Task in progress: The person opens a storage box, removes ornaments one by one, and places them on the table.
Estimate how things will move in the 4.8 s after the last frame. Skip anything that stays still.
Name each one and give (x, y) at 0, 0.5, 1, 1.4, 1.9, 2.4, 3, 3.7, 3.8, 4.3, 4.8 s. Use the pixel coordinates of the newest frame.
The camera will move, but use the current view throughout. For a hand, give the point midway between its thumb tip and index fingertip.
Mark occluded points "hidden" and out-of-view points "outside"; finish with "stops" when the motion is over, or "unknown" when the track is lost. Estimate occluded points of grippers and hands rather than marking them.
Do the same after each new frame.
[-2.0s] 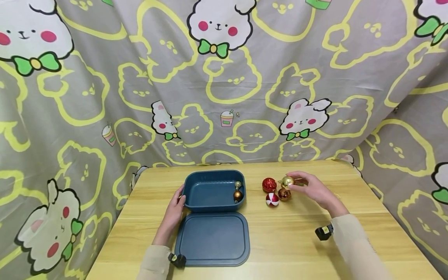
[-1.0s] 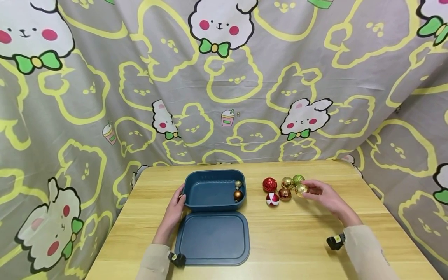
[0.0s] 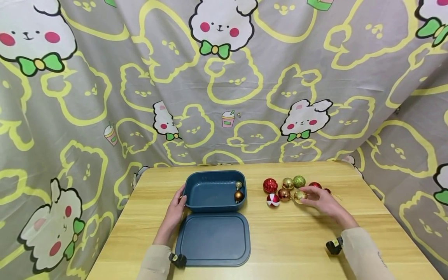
right hand: (301, 195) (300, 198) (300, 199) (300, 199) (302, 199) (305, 194) (303, 188) (284, 185) (279, 185) (258, 186) (244, 186)

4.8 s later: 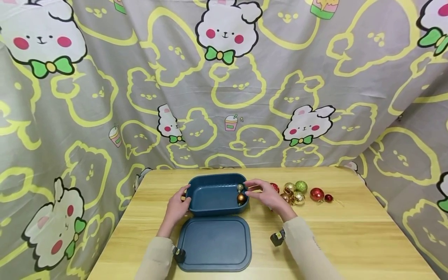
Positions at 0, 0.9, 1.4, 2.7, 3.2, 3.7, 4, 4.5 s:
matte copper ball ornament: (241, 198) hidden hidden (224, 194) (224, 190) (226, 188) (228, 187) (235, 189)
right hand: (246, 189) (229, 185) (226, 190) (222, 195) (222, 191) (225, 189) (227, 188) (233, 189)

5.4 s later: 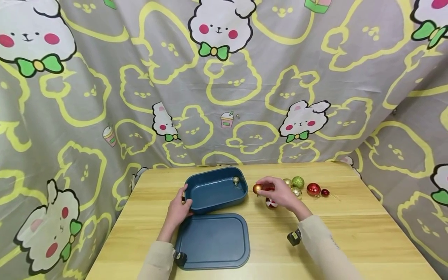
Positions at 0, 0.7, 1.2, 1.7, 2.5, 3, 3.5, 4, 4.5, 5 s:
matte copper ball ornament: (258, 189) (282, 191) (297, 192) (305, 196) (306, 199) stops
right hand: (258, 190) (283, 190) (298, 192) (306, 196) (308, 200) (308, 200) (310, 200) (312, 200) (303, 185) (257, 175)

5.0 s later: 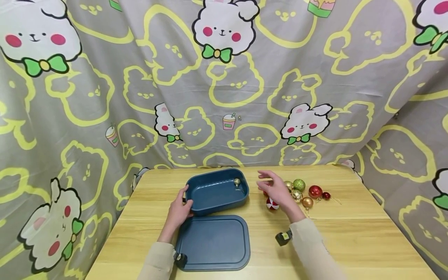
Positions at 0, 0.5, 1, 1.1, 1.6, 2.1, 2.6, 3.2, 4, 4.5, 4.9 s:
small gold ball ornament: (237, 181) hidden hidden hidden hidden hidden (223, 193) (222, 194) (222, 191) (221, 189) (220, 186)
right hand: (259, 177) (234, 177) (230, 177) (230, 177) (227, 179) (222, 187) (221, 194) (221, 195) (220, 193) (219, 189) (218, 187)

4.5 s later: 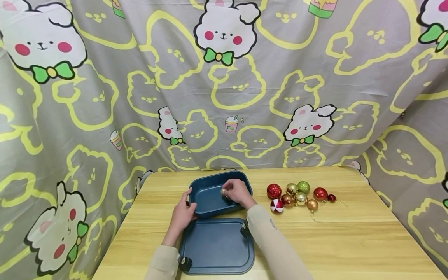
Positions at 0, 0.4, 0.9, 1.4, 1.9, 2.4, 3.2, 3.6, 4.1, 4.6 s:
small gold ball ornament: (225, 191) (223, 188) (223, 185) (225, 181) (235, 180) (256, 180) (285, 179) (305, 184) (323, 192) (327, 200)
right hand: (222, 192) (221, 189) (222, 185) (224, 181) (236, 181) (255, 180) (287, 180) (307, 183) (327, 191) (330, 200)

